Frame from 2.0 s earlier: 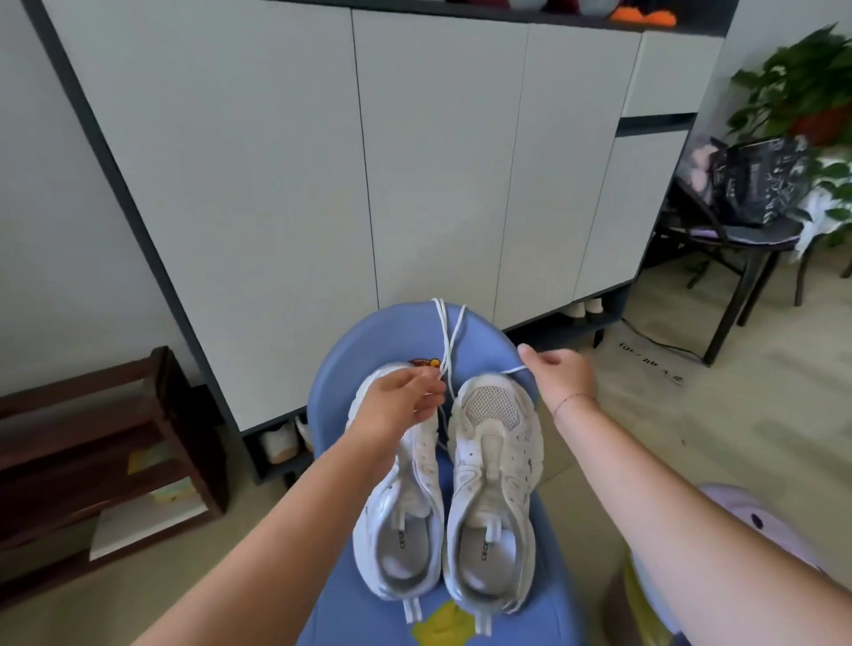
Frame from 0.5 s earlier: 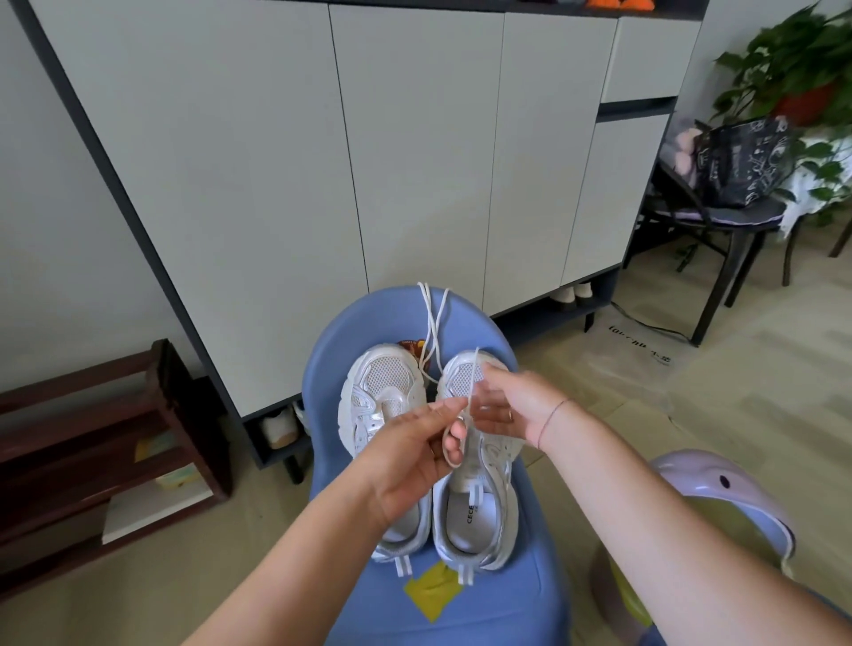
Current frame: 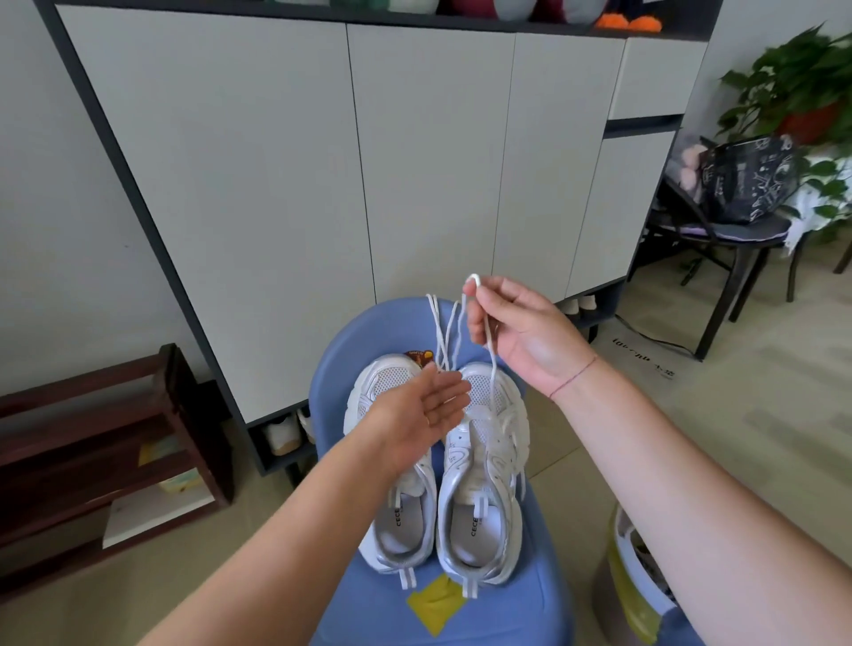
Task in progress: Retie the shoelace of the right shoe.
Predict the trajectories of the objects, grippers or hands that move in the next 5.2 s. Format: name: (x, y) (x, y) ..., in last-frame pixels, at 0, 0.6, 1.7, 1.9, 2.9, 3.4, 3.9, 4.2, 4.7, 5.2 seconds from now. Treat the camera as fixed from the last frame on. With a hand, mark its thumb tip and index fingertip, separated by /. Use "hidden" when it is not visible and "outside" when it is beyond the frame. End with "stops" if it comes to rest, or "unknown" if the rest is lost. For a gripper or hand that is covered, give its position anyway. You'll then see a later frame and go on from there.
white shoelace: (479, 296) (458, 421) (451, 522) (457, 503) (487, 505) (506, 521) (505, 519) (504, 519) (503, 497) (510, 525)
left hand: (435, 366)/(463, 380) (463, 425)/(478, 430) (440, 531)/(455, 556) (436, 509)/(450, 536) (507, 460)/(514, 465) (475, 433)/(483, 434) (482, 421)/(475, 404) (483, 413)/(484, 412) (447, 395)/(451, 396) (491, 413)/(483, 408)
right hand: (474, 291)/(462, 292) (470, 343)/(441, 361) (542, 357)/(524, 362) (573, 366)/(549, 373) (505, 427)/(494, 419) (523, 394)/(512, 404) (494, 410)/(488, 408) (484, 408)/(481, 402) (494, 398)/(489, 399) (484, 413)/(481, 406)

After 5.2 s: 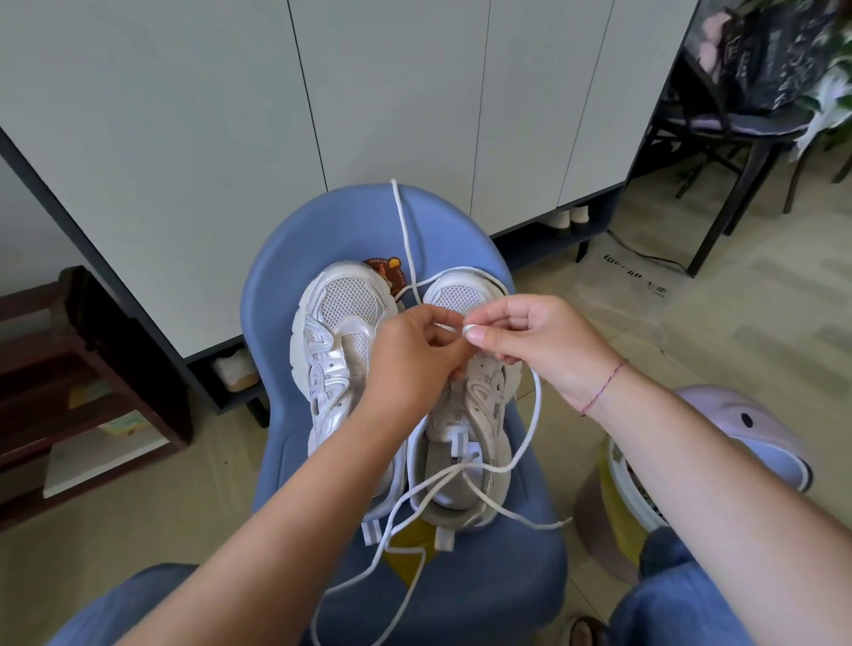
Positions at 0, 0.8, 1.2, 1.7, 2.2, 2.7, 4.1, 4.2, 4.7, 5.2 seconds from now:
left hand: (476, 333)/(465, 327) (466, 343)/(478, 360) (457, 349)/(477, 349) (459, 363)/(472, 352) (461, 365)/(480, 352) (457, 364)/(480, 351) (479, 351)/(464, 333) (483, 354)/(466, 335) (475, 352)/(466, 366) (471, 343)/(463, 361)
right hand: (467, 333)/(463, 324) (498, 326)/(500, 327) (505, 330)/(499, 339) (487, 339)/(493, 342) (462, 341)/(486, 338) (488, 361)/(480, 344) (500, 371)/(487, 346) (500, 370)/(487, 346) (498, 367)/(484, 347) (492, 367)/(484, 346)

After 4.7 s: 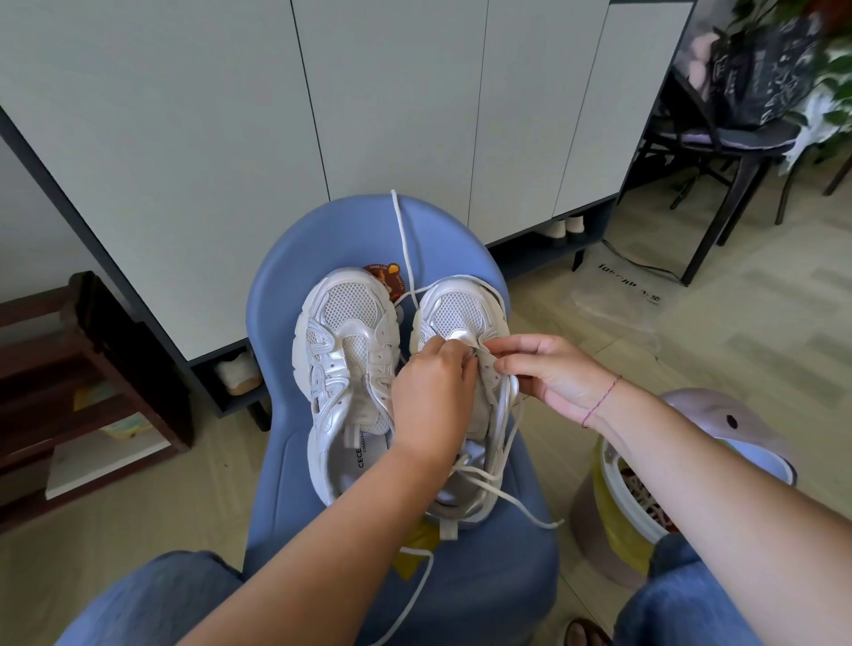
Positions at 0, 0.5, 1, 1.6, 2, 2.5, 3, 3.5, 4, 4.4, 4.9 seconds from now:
white shoelace: (493, 472) (489, 472) (479, 475) (478, 474) (486, 426) (488, 425) (444, 332) (456, 348) (422, 317) (323, 291) (371, 348)
left hand: (470, 354)/(462, 366) (467, 345)/(459, 362) (456, 344)/(465, 347) (434, 309)/(444, 319) (284, 283)/(294, 290) (465, 361)/(454, 344) (297, 259)/(301, 266) (461, 352)/(449, 329) (385, 292)/(385, 301) (136, 210)/(141, 224) (352, 306)/(345, 300)
right hand: (492, 368)/(479, 349) (487, 368)/(478, 348) (460, 367)/(475, 347) (473, 367)/(477, 348) stops

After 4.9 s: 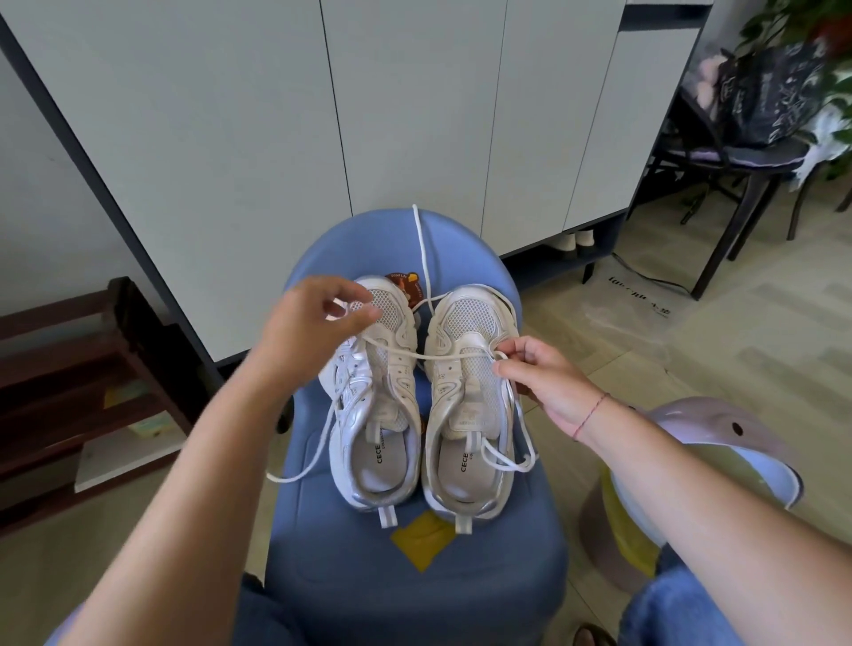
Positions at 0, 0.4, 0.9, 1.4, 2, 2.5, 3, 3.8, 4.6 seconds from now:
white shoelace: (393, 349) (446, 358) (409, 321) (369, 348) (432, 322) (391, 365) (456, 329) (472, 370) (493, 389)
left hand: (376, 310)/(370, 304) (458, 357)/(448, 342) (377, 305)/(372, 312) (328, 307)/(337, 328) (343, 334)/(355, 360) (403, 352)/(404, 397) (350, 330)/(366, 363) (435, 360)/(440, 377) (468, 381)/(445, 360)
right hand: (489, 367)/(489, 351) (488, 366)/(490, 352) (490, 366)/(490, 354) (475, 351)/(486, 322) (515, 309)/(508, 322) (385, 348)/(382, 368) (539, 296)/(539, 329) (494, 332)/(496, 372) (499, 342)/(506, 373)

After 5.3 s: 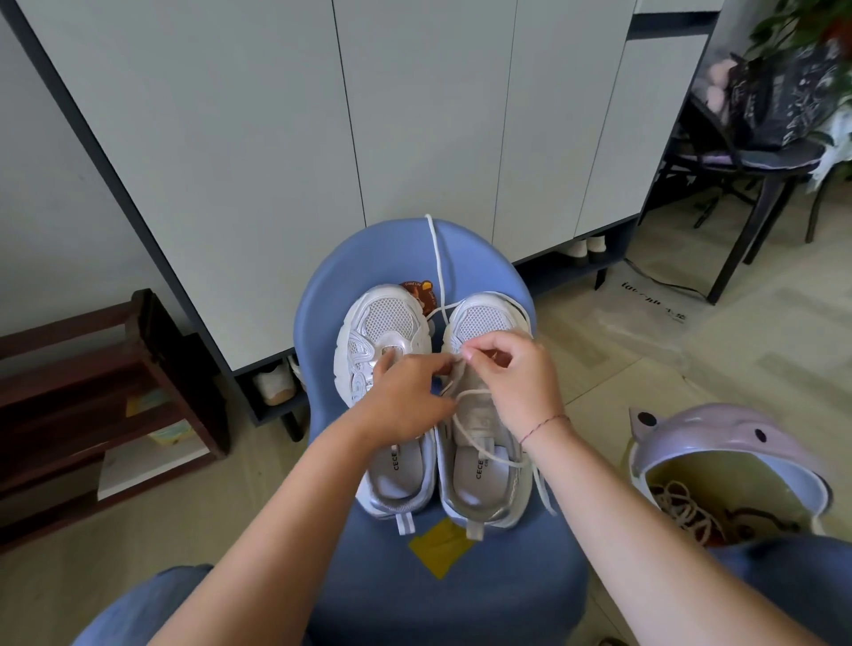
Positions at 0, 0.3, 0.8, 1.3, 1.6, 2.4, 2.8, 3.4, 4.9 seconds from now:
white shoelace: (466, 420) (475, 427) (470, 434) (475, 433) (476, 432) (466, 437) stops
left hand: (453, 394)/(463, 377) (462, 359)/(459, 367) (450, 350)/(452, 344) (451, 354)/(455, 346) (450, 354)/(455, 345) (453, 356)/(456, 353) (454, 355)/(454, 347) (449, 350)/(452, 340) (442, 358)/(456, 346)
right hand: (466, 348)/(461, 347) (481, 351)/(479, 352) (473, 352)/(479, 366) (466, 357)/(466, 360) (467, 356)/(467, 359) (467, 353)/(468, 357) (466, 352)/(466, 357) (468, 355)/(468, 358) (476, 352)/(477, 363)

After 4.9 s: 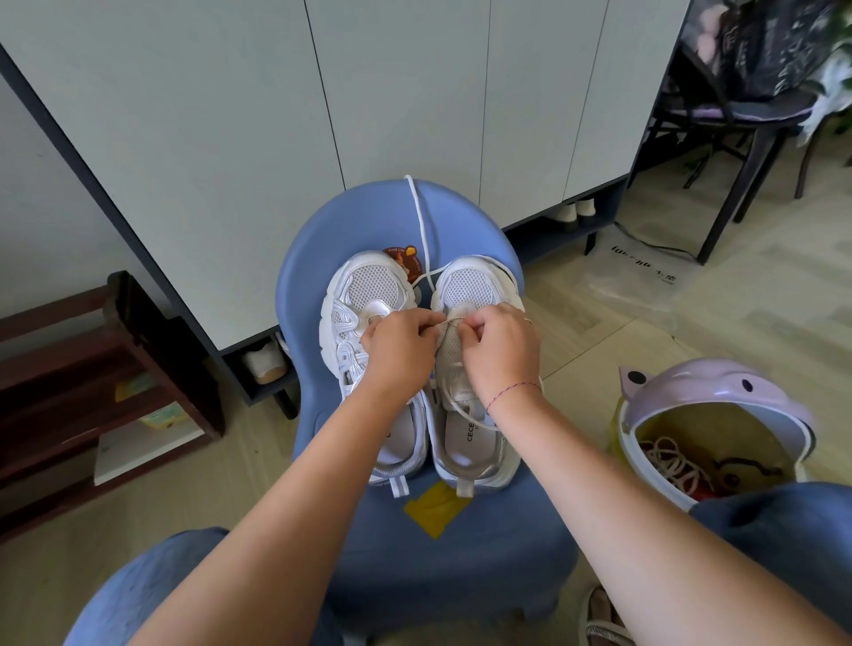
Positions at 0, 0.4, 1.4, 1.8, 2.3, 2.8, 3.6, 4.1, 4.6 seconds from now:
left hand: (429, 323)/(443, 311) (435, 323)/(449, 311) (432, 308)/(445, 324) (430, 310)/(446, 323) (431, 313)/(442, 325) (426, 293)/(433, 300) (419, 307)/(432, 314) (424, 307)/(436, 308) (429, 309)/(437, 307)
right hand: (463, 316)/(465, 327) (464, 311)/(464, 313) (486, 326)/(457, 318) (472, 339)/(460, 318) (477, 332)/(458, 320) (448, 303)/(441, 292) (452, 306)/(444, 307) (452, 308)/(449, 311) (446, 306)/(440, 309)

